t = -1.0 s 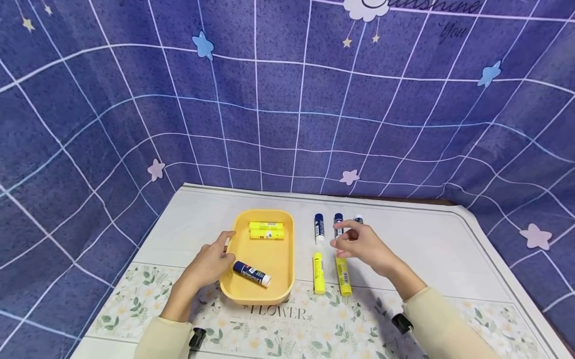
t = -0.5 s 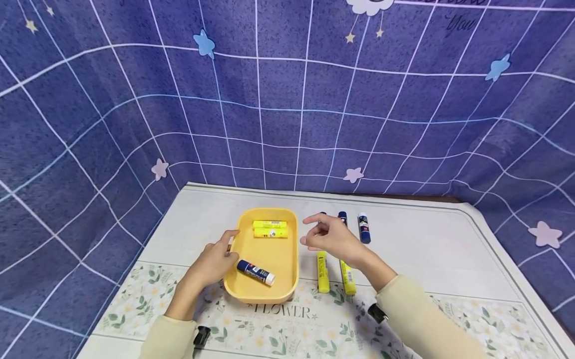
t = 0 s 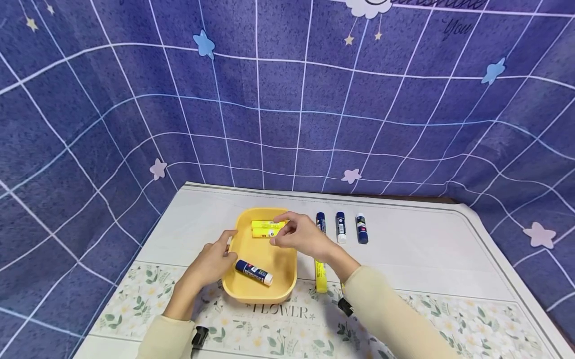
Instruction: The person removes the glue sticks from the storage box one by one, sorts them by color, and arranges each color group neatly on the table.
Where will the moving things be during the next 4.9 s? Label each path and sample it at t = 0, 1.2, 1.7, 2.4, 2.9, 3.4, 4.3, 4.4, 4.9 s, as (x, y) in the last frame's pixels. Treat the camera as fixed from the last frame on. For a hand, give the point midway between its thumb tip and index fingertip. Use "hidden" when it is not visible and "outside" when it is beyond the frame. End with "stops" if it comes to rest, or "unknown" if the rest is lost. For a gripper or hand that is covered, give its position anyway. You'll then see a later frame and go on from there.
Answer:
blue glue stick: (254, 272) (249, 275) (250, 276) (276, 241) (321, 211) (359, 202) (380, 225) stops
right hand: (266, 233) (239, 270) (239, 272) (272, 237) (319, 206) (357, 200) (377, 222) (376, 224) (375, 227)

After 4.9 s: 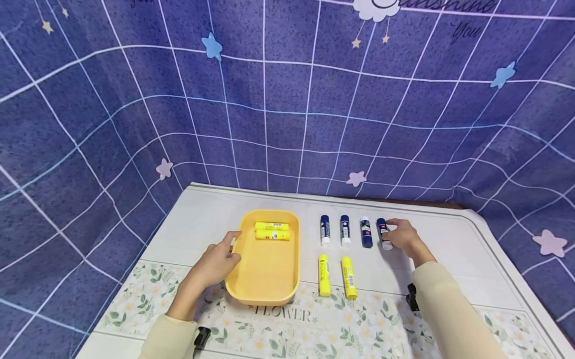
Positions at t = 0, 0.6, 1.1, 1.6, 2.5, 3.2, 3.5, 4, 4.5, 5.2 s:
yellow glue stick: (272, 235) (272, 235) (272, 235) (272, 235) (264, 235) (262, 244) (260, 249) (264, 234) (280, 222) (322, 228)
right hand: (380, 230) (366, 207) (307, 208) (268, 221) (259, 230) (253, 240) (249, 243) (254, 228) (270, 213) (316, 219)

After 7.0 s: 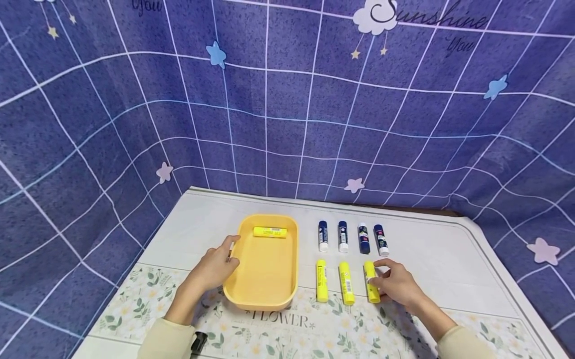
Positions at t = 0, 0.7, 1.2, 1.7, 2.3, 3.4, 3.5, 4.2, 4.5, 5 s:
yellow glue stick: (270, 232) (270, 232) (270, 232) (270, 232) (262, 231) (259, 242) (256, 245) (253, 234) (253, 229) (269, 228)
right hand: (366, 274) (358, 229) (303, 217) (269, 221) (261, 225) (255, 240) (252, 243) (249, 232) (251, 227) (267, 223)

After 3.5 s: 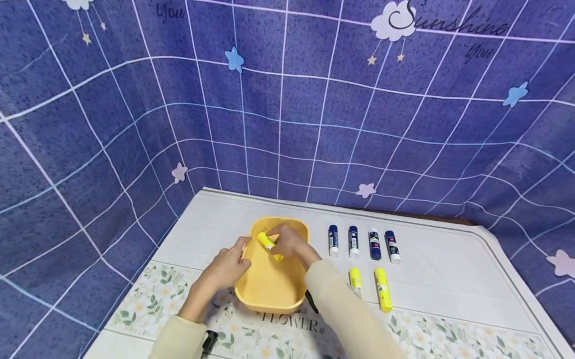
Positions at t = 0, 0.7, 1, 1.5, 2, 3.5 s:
yellow glue stick: (270, 246) (269, 235) (270, 229) (286, 228) (337, 242) (408, 293)
right hand: (264, 244) (261, 234) (263, 228) (279, 225) (332, 238) (401, 290)

